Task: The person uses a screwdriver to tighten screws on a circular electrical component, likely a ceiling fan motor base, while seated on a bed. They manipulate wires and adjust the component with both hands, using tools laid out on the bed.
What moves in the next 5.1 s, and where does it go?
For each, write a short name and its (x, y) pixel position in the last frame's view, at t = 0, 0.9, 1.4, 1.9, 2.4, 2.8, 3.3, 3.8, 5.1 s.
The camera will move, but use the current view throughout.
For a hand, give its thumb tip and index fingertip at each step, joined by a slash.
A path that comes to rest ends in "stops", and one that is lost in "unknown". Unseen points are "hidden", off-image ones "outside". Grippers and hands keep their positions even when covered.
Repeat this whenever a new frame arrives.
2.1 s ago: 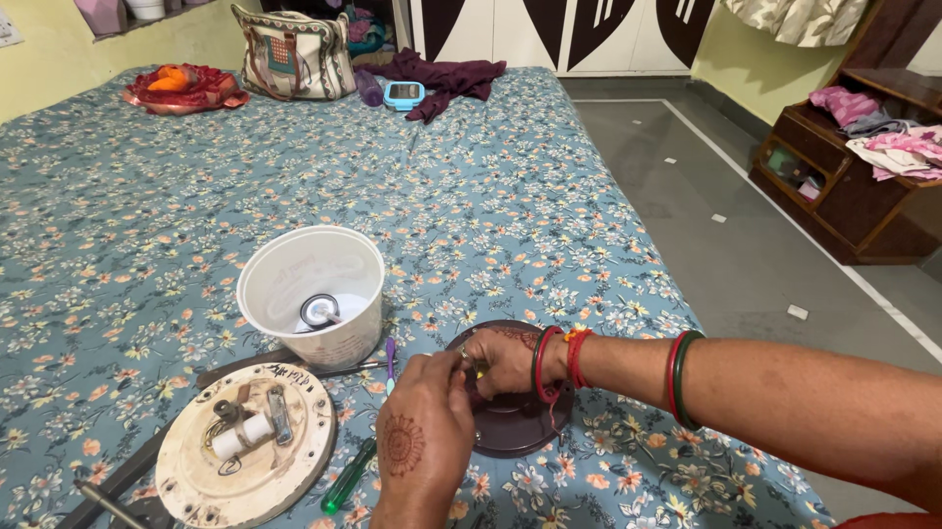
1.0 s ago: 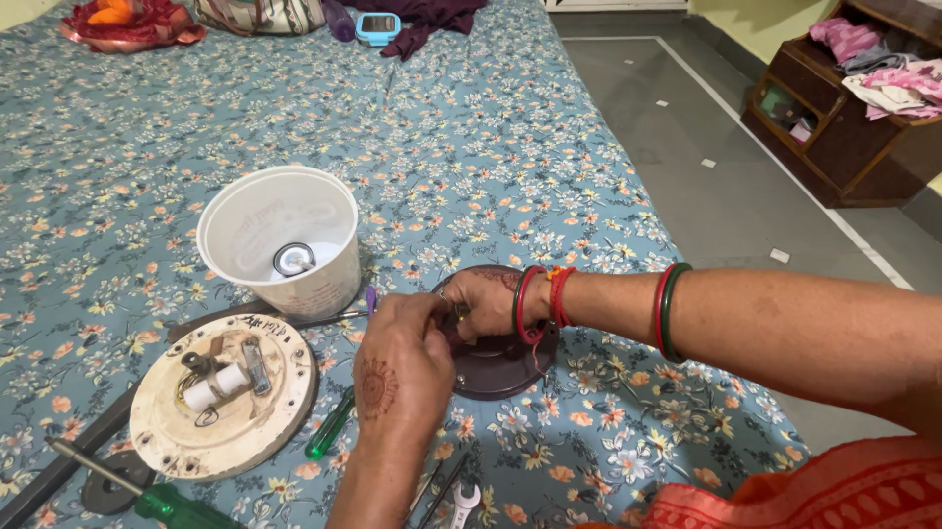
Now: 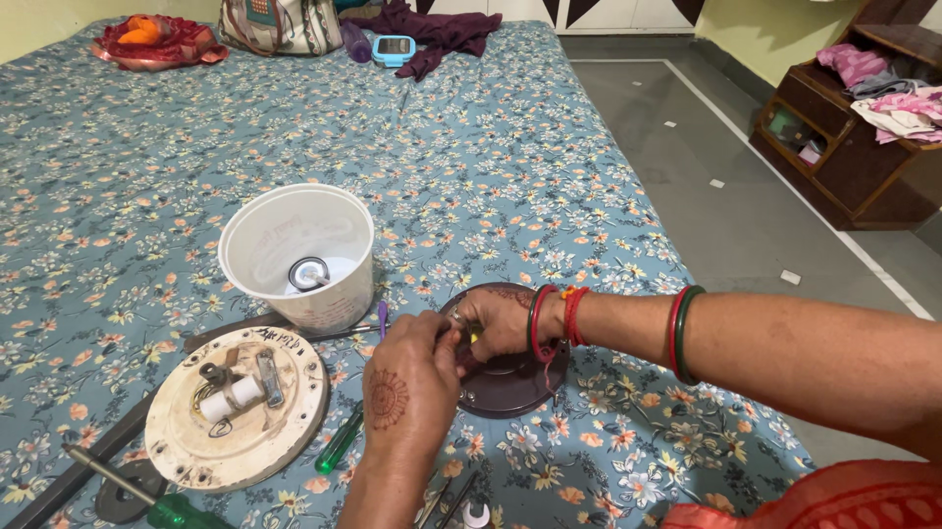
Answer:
left hand: (450, 333)/(446, 328) (417, 336)/(415, 319) (422, 335)/(422, 316) (426, 333)/(423, 317) (426, 333)/(422, 313) (428, 336)/(435, 310) (454, 333)/(433, 325) (434, 332)/(441, 311) (465, 339)/(455, 330)
right hand: (464, 369)/(454, 362) (482, 367)/(464, 361) (483, 370)/(466, 364) (471, 374)/(452, 365) (470, 371)/(451, 363) (449, 364)/(438, 359) (466, 356)/(465, 356) (456, 363)/(443, 358) (498, 377)/(454, 342)

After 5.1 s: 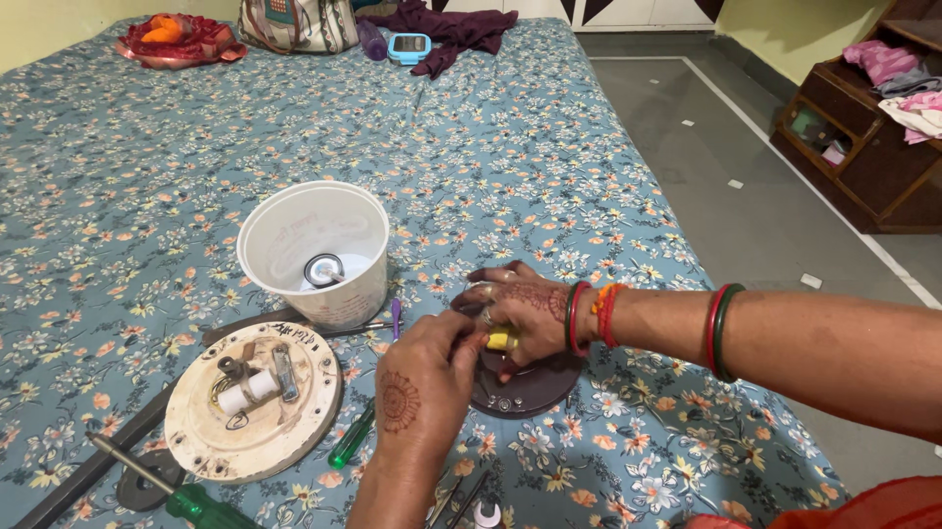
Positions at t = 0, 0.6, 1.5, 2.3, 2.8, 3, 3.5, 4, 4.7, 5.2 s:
short black stick-shaped piece: hidden hidden hidden hidden hidden hidden (589, 467) (573, 416) (476, 335) (477, 337)
left hand: (477, 338)/(468, 329) (505, 348)/(508, 335) (497, 344)/(493, 324) (514, 350)/(495, 336) (508, 349)/(519, 333) (495, 355)/(517, 348) (551, 424)/(558, 423) (558, 424)/(567, 412) (488, 345)/(484, 321) (491, 347)/(487, 321)
right hand: (510, 377)/(467, 340) (510, 369)/(483, 340) (516, 376)/(472, 346) (525, 374)/(478, 349) (526, 375)/(476, 349) (526, 372)/(485, 342) (529, 368)/(469, 329) (524, 365)/(467, 325) (524, 375)/(478, 333) (528, 374)/(482, 339)

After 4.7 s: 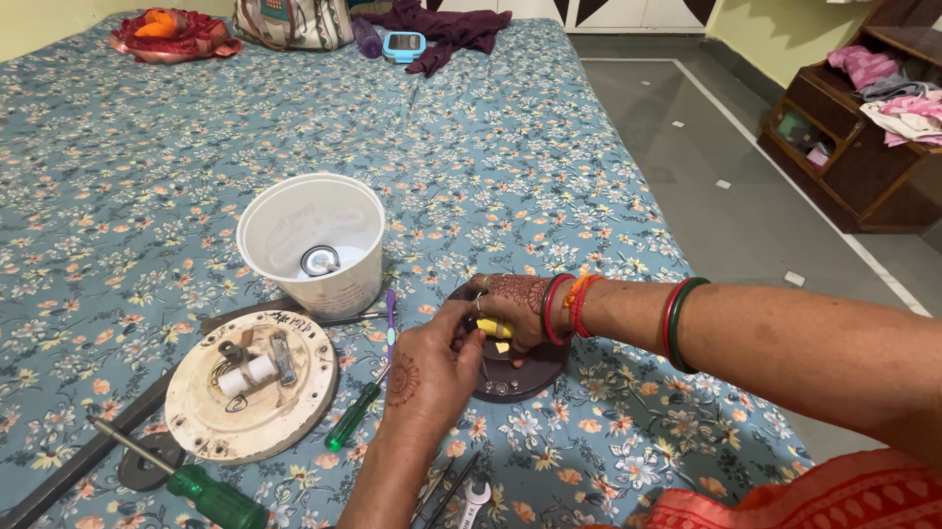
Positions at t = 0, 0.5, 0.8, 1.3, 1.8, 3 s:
short black stick-shaped piece: (468, 323) (469, 325) (469, 324) (481, 334) (494, 343) hidden
left hand: (479, 334)/(476, 311) (482, 335)/(478, 310) (481, 334)/(475, 309) (483, 337)/(500, 312) (500, 360)/(502, 341) (505, 325)/(515, 319)
right hand: (515, 365)/(471, 325) (518, 364)/(474, 331) (519, 364)/(473, 328) (521, 363)/(469, 336) (513, 356)/(467, 330) (516, 362)/(483, 347)

